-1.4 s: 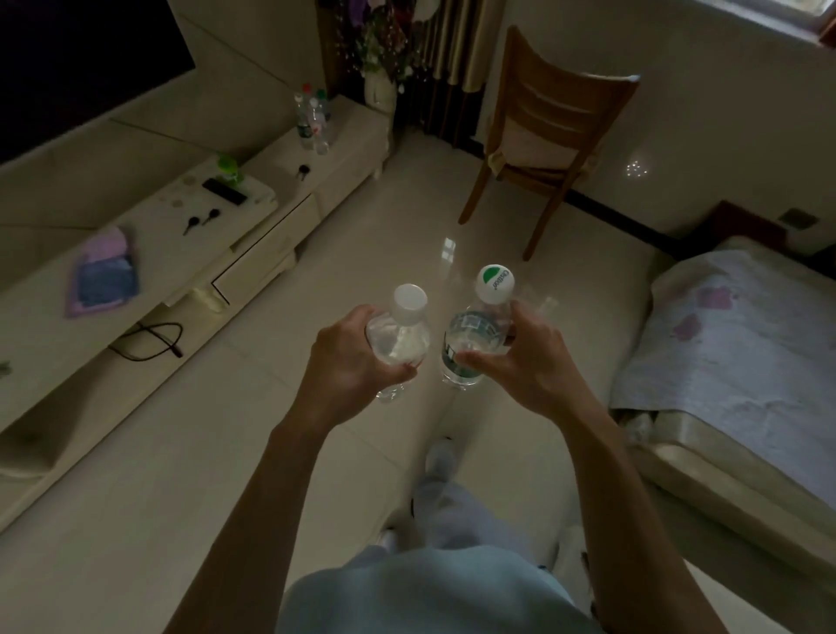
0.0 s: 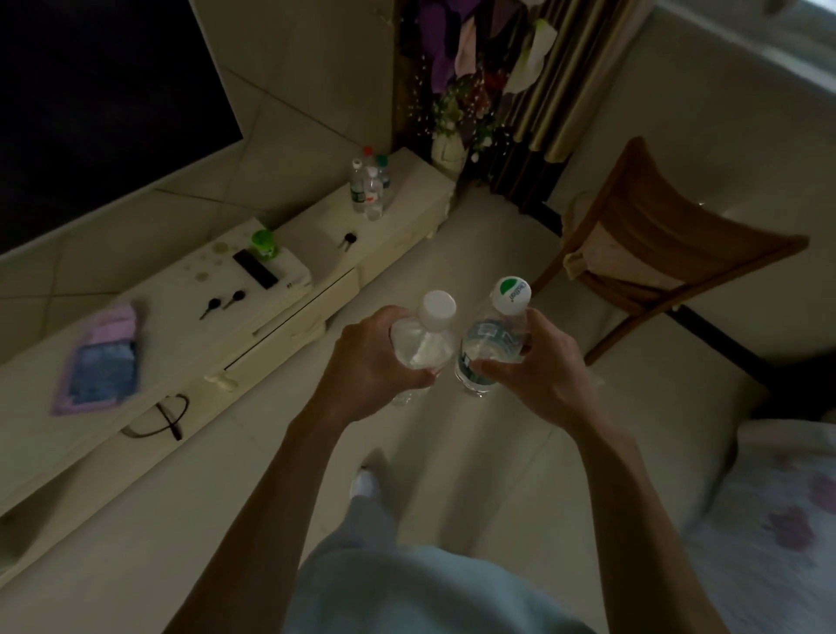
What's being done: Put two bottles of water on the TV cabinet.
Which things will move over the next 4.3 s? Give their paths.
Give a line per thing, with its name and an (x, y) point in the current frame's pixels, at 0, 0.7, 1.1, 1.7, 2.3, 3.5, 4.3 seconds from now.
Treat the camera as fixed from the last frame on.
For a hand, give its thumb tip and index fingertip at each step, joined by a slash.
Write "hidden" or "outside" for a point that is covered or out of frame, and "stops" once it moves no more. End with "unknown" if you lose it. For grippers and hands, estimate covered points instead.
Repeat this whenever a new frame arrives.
clear water bottle with white cap: (423, 345) (411, 219) (446, 173) (434, 126) (396, 93) (396, 182) (387, 200)
green-label water bottle with white and green cap: (492, 341) (469, 208) (497, 155) (467, 112) (427, 71) (406, 167) (397, 190)
left hand: (442, 376)/(420, 317) (432, 241)/(410, 207) (473, 183)/(434, 156) (457, 132)/(422, 115) (414, 98)/(383, 88) (407, 184)/(388, 179) (394, 202)/(379, 199)
right hand: (472, 367)/(498, 319) (452, 224)/(470, 193) (490, 170)/(496, 130) (460, 125)/(463, 99) (423, 83)/(426, 64) (406, 177)/(401, 166) (396, 200)/(394, 184)

